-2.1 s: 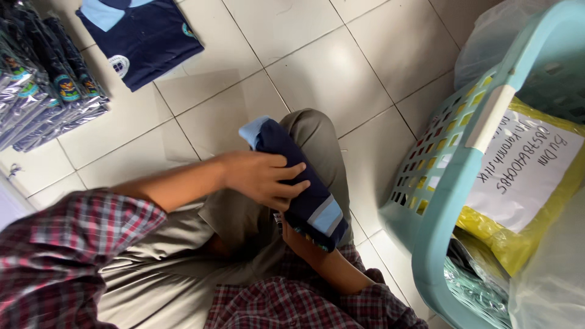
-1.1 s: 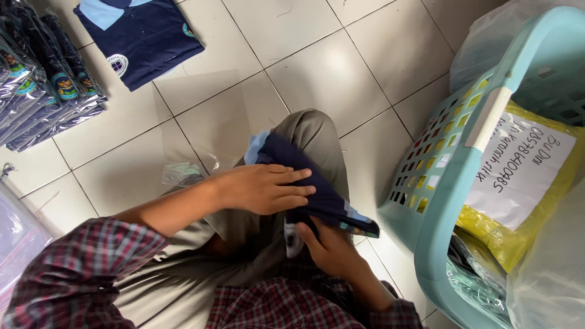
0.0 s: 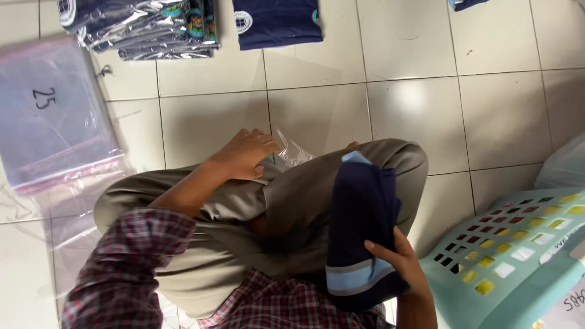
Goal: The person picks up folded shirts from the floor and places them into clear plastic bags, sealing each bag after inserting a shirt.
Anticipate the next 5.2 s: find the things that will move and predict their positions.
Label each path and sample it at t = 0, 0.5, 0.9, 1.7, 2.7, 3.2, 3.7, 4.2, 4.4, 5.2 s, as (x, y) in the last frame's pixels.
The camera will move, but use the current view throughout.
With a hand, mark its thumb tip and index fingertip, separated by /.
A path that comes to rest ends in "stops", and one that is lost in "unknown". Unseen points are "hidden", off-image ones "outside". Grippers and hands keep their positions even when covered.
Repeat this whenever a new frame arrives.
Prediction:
folded navy polo shirt with light blue collar: (363, 230) (335, 195) (236, 170) (243, 146) (234, 156) (251, 175) (259, 142) (252, 161) (250, 166) (242, 148)
clear plastic bag: (300, 117) (288, 113) (242, 79) (236, 84) (243, 93) (240, 113) (232, 107) (204, 99) (203, 95) (209, 86)
left hand: (263, 168)/(280, 152) (248, 110)/(247, 112) (221, 96)/(218, 94) (216, 97)/(216, 93) (219, 104)/(217, 100) (215, 98)/(212, 95) (227, 104)/(227, 99) (225, 108)/(223, 102) (213, 111)/(215, 102) (205, 109)/(207, 91)
right hand: (367, 245)/(369, 223) (344, 214)/(344, 205) (279, 160)/(245, 124) (279, 139)/(245, 115) (268, 141)/(256, 135) (291, 163)/(264, 147) (284, 156)/(275, 125) (255, 160)/(258, 132) (261, 165)/(256, 132) (260, 143)/(242, 111)

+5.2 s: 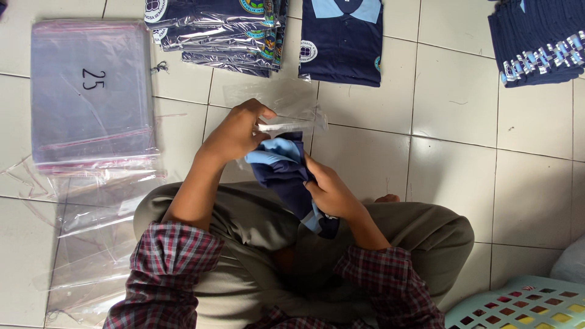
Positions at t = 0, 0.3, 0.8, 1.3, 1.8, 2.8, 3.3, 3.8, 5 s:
folded navy polo shirt with light blue collar: (290, 181) (301, 179) (291, 169) (307, 165) (316, 157) (327, 153) (340, 153) (331, 159) (337, 158)
clear plastic bag: (274, 114) (280, 110) (274, 109) (301, 107) (331, 101) (351, 109) (378, 111) (350, 116) (352, 162)
left hand: (264, 135)/(270, 117) (268, 135)/(274, 128) (334, 170)/(340, 164) (319, 156)/(320, 156) (324, 167)/(327, 159) (332, 179)/(328, 168) (333, 204)/(329, 180) (314, 179)/(316, 175) (352, 281)/(351, 268)
right hand: (309, 179)/(300, 145) (310, 175)/(311, 143) (298, 174)/(300, 144) (313, 166)/(317, 143) (318, 159)/(317, 145) (317, 168)/(323, 152) (330, 168)/(340, 151) (333, 174)/(345, 156) (356, 155)/(349, 142)

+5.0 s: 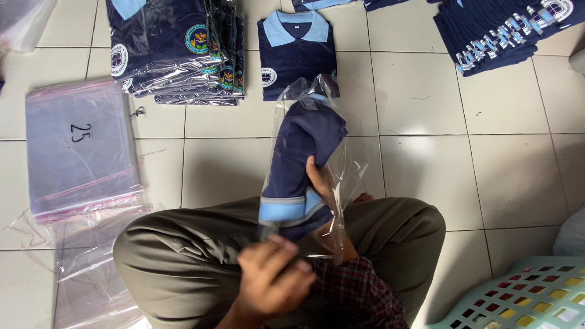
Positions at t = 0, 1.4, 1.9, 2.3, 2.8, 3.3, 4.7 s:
folded navy polo shirt with light blue collar: (300, 164) (281, 152) (282, 151) (284, 154) (289, 152) (289, 152) (272, 138)
clear plastic bag: (306, 164) (290, 152) (290, 154) (290, 157) (291, 152) (290, 154) (272, 139)
left hand: (314, 275)/(308, 261) (249, 128)/(237, 126) (252, 137)/(237, 132) (251, 139)/(243, 137) (263, 119)/(258, 111) (265, 131)/(262, 118) (241, 109)/(235, 113)
right hand: (312, 158)/(312, 149) (273, 162)/(279, 127) (287, 162)/(278, 147) (277, 187)/(264, 169) (274, 153)/(272, 129) (280, 168)/(281, 140) (290, 186)/(279, 183)

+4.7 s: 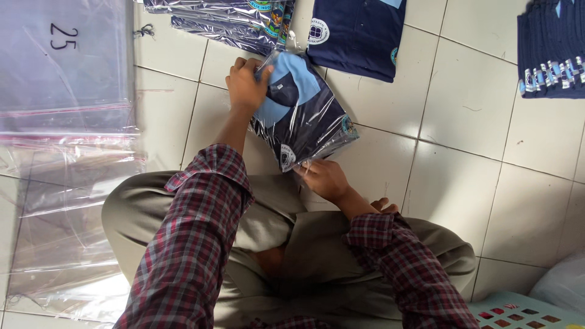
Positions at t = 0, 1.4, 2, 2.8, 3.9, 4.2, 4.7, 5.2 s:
folded navy polo shirt with light blue collar: (300, 111) (297, 119) (291, 121) (290, 119) (293, 122) (293, 124) (328, 162) (336, 175)
clear plastic bag: (300, 113) (297, 121) (291, 123) (291, 121) (295, 125) (295, 126) (329, 155) (338, 167)
left hand: (271, 65)/(262, 66) (256, 68)/(239, 77) (230, 99)/(221, 97) (220, 79)/(223, 76) (258, 136)/(262, 127) (278, 169)/(280, 167) (273, 145)/(274, 117) (286, 143)/(284, 132)
right hand: (305, 171)/(294, 165) (285, 178)/(277, 151) (291, 178)/(275, 155) (282, 192)/(272, 160) (365, 146)/(354, 132) (352, 146)/(341, 144) (401, 140)/(400, 147) (398, 149)/(399, 144)

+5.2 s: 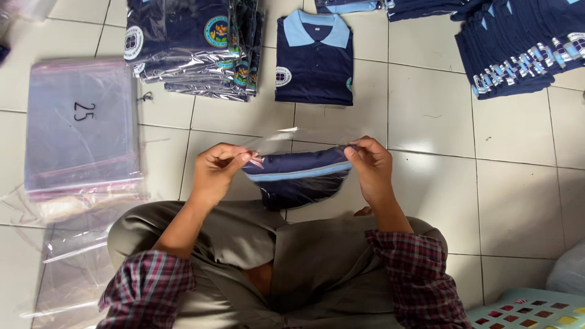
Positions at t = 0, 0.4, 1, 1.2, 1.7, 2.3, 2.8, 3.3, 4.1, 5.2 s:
folded navy polo shirt with light blue collar: (300, 178) (290, 176) (284, 202) (278, 204) (279, 195) (268, 188) (265, 186) (264, 185) (284, 198) (301, 175)
clear plastic bag: (300, 171) (290, 172) (285, 192) (279, 192) (278, 182) (270, 178) (269, 177) (267, 176) (284, 193) (303, 169)
left hand: (252, 157)/(250, 148) (236, 147)/(239, 140) (219, 168)/(216, 159) (221, 165)/(220, 160) (223, 152)/(223, 150) (337, 202)/(338, 201) (334, 197)/(333, 197) (330, 196)/(330, 198) (261, 145)/(266, 151) (79, 175)/(73, 154)
right hand: (345, 148)/(347, 145) (345, 153)/(346, 154) (347, 186)/(350, 184) (334, 191)/(339, 187) (336, 192)/(336, 181) (336, 195)/(334, 192) (333, 198)/(328, 194) (334, 199)/(328, 197) (340, 194)/(334, 191) (358, 142)/(356, 138)

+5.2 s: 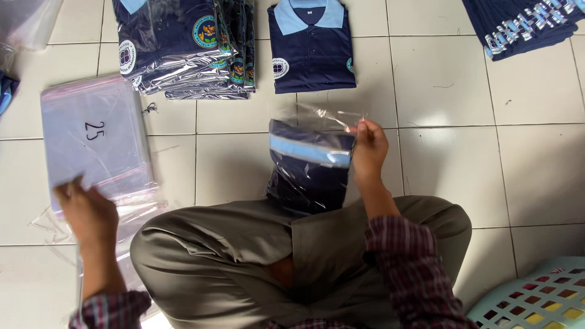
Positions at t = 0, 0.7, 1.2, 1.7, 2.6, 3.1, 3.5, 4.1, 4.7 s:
clear plastic bag: (311, 160) (314, 154) (314, 154) (314, 154) (314, 154) (314, 154) (314, 154) (311, 150) (310, 148)
left hand: (96, 193)/(88, 174) (121, 183)/(118, 162) (88, 235)/(105, 228) (159, 185)/(165, 178) (220, 118)/(228, 141) (232, 126)/(238, 134) (277, 107)/(271, 110) (286, 111)/(285, 110) (278, 110)/(278, 106)
right hand: (363, 126)/(360, 122) (363, 109)/(375, 104) (364, 115)/(367, 113) (354, 127)/(359, 128) (234, 150)/(233, 151) (515, 179)/(546, 202) (482, 136)/(545, 122) (353, 121)/(355, 121) (350, 115)/(352, 112)

